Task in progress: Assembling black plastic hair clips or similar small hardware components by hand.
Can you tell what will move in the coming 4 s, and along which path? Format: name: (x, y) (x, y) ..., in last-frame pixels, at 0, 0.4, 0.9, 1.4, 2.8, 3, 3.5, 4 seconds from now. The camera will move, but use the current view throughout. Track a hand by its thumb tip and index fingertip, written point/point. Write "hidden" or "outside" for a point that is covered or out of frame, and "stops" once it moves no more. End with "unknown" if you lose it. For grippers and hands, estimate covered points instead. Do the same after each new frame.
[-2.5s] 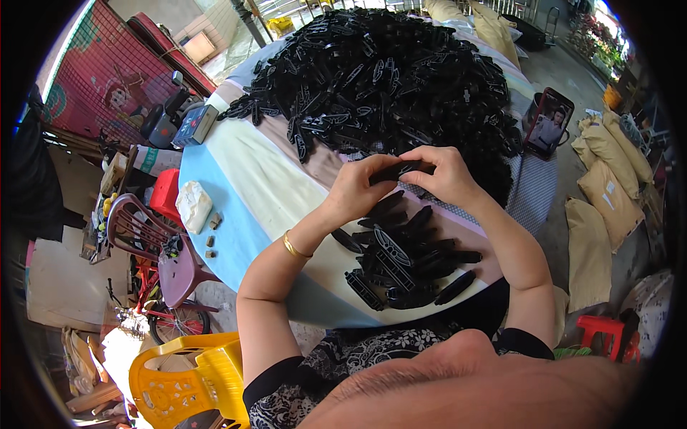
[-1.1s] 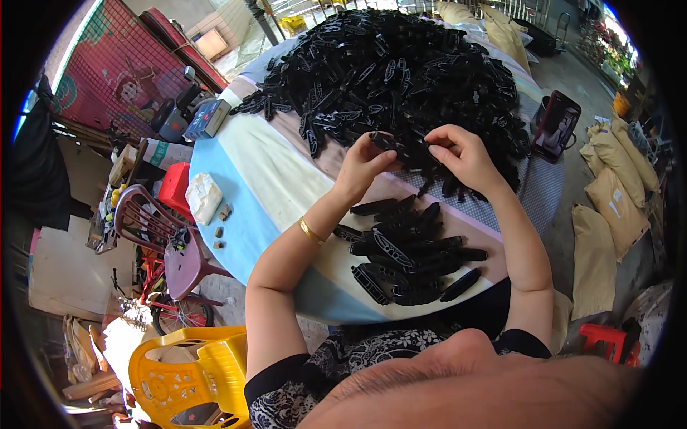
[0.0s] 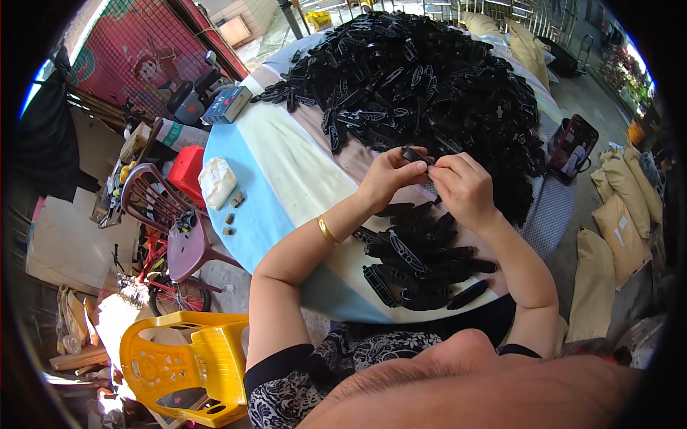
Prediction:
black hair clip: (416, 157) (420, 162) (411, 194) (416, 199) stops
black hair clip: hidden hidden hidden (414, 168) (419, 176) (418, 175) (431, 184) (409, 195)
left hand: (421, 164)/(424, 152) (422, 176)/(422, 157) (415, 197)/(419, 181) (409, 175)/(412, 157) (410, 162)/(416, 179) (417, 168)/(419, 185) (421, 195)/(424, 179) (411, 177)/(409, 160)
right hand: (434, 175)/(435, 171) (423, 182)/(422, 166) (450, 192)/(442, 183) (437, 177)/(447, 169) (442, 175)/(440, 172) (443, 179)/(439, 175) (435, 193)/(429, 172) (439, 174)/(433, 154)

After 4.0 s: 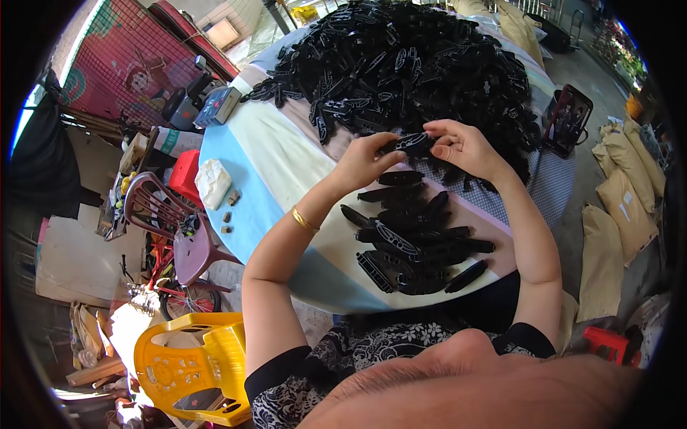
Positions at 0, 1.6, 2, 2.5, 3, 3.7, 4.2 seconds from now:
black hair clip: hidden hidden hidden (422, 155) (412, 166) (410, 169) (406, 181)
left hand: (400, 159)/(397, 142) (436, 328)/(455, 303) (468, 253)/(479, 236) (414, 178)/(416, 137) (408, 170)/(410, 156) (408, 176)/(407, 159) (403, 167)/(416, 174)
right hand: (428, 154)/(421, 134) (501, 200)/(516, 173) (471, 166)/(475, 141) (437, 136)/(442, 125) (434, 147)/(431, 134) (424, 169)/(425, 165) (426, 177)/(420, 171)

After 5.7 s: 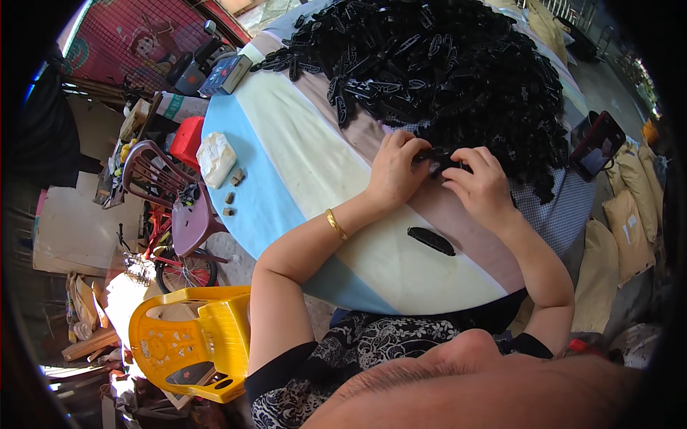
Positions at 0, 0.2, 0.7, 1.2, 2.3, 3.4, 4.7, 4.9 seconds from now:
black hair clip: (432, 157) (434, 160) (438, 169) (433, 177) (442, 204) (438, 226) stops
black hair clip: hidden hidden hidden hidden (468, 166) (438, 180) (436, 169) (430, 167)
left hand: (427, 164)/(423, 146) (428, 170)/(424, 153) (438, 178)/(441, 161) (427, 156)/(442, 163) (435, 216)/(444, 198) (431, 181)/(437, 176) (433, 177)/(437, 165) (432, 172)/(435, 160)
right hand: (451, 182)/(449, 171) (464, 162)/(463, 150) (455, 171)/(458, 163) (450, 179)/(452, 171) (460, 174)/(467, 149) (454, 177)/(449, 168) (451, 170)/(454, 163) (451, 178)/(453, 169)

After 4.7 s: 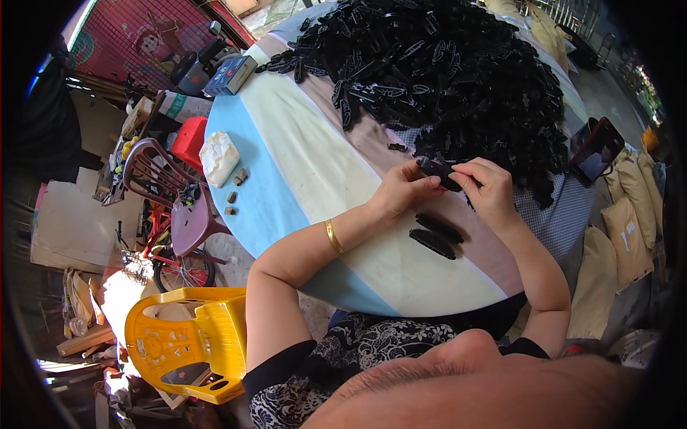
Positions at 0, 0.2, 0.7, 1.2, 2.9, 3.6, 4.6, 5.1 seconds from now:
black hair clip: (438, 173) (433, 171) (444, 179) (432, 215) (443, 220) stops
black hair clip: hidden hidden hidden hidden (444, 172) (411, 218) stops
black hair clip: hidden hidden hidden hidden hidden (440, 151) (455, 158) (459, 159)
left hand: (435, 180)/(438, 170) (434, 176)/(437, 164) (437, 186)/(439, 168) (427, 219)/(437, 187) (444, 181)/(444, 162) (435, 152)/(438, 143) (443, 153)/(451, 144) (449, 157)/(451, 140)
right hand: (453, 174)/(456, 167) (452, 182)/(454, 173) (445, 189)/(447, 175) (469, 207)/(470, 192) (448, 187)/(448, 168) (448, 184)/(445, 173) (468, 165)/(469, 159) (461, 167)/(467, 159)

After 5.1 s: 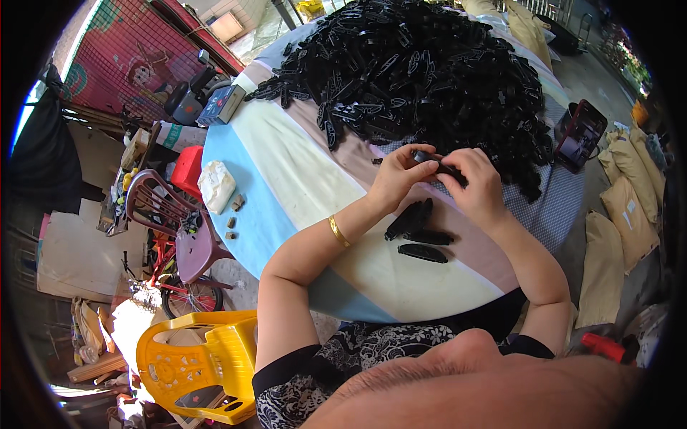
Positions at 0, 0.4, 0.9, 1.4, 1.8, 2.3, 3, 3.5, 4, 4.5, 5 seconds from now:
black hair clip: (438, 165) (433, 165) (423, 212) (406, 221) stops
black hair clip: hidden hidden hidden (402, 135) (416, 145) (420, 145) (416, 155) (420, 159) (427, 161) (426, 212) (426, 212)
left hand: (432, 164)/(433, 148) (438, 174)/(436, 147) (435, 200)/(435, 188) (404, 134)/(403, 115) (415, 155)/(421, 139) (416, 151)/(420, 134) (413, 137)/(424, 143) (416, 161)/(421, 158) (415, 173)/(421, 153) (383, 197)/(383, 187) (346, 143)/(331, 124)
right hand: (444, 172)/(448, 164) (436, 180)/(438, 167) (467, 115)/(454, 101) (428, 173)/(425, 163) (438, 145)/(447, 139) (437, 150)/(441, 146) (436, 152)/(434, 148) (438, 164)/(431, 158) (426, 172)/(422, 149) (385, 178)/(370, 168) (428, 167)/(419, 160)

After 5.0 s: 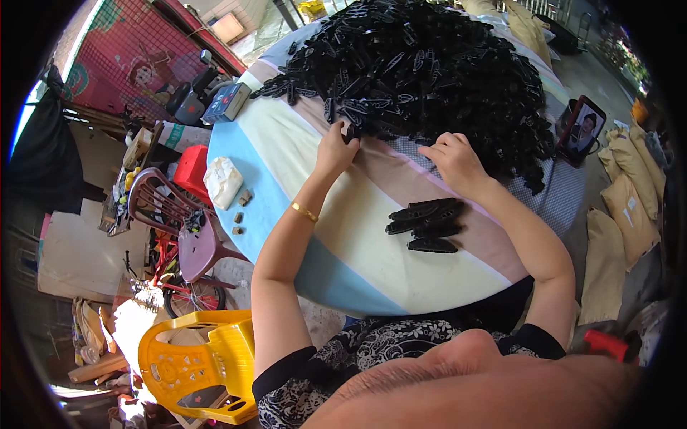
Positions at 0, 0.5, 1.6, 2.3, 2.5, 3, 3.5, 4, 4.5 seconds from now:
black hair clip: (349, 131) (415, 169) (408, 186) (415, 179) (424, 181) (415, 193) stops
black hair clip: hidden (350, 128) (350, 128) (350, 128) (350, 128) (355, 128) (355, 141) (408, 170) (410, 174)
black hair clip: (330, 110) (330, 110) (330, 110) (330, 110) (330, 110) (330, 110) (307, 136) stops
left hand: (353, 139)/(338, 121) (422, 179)/(420, 159) (406, 167)/(415, 182) (411, 193)/(415, 174) (415, 194)/(419, 175) (349, 139)/(356, 119) (345, 145)/(348, 135) (407, 176)/(408, 160) (420, 184)/(420, 169)
right hand: (434, 161)/(425, 155) (424, 169)/(434, 153) (432, 180)/(422, 176) (418, 186)/(419, 164) (426, 191)/(423, 169) (448, 182)/(443, 175) (451, 178)/(447, 171) (440, 168)/(441, 161) (435, 178)/(434, 174)

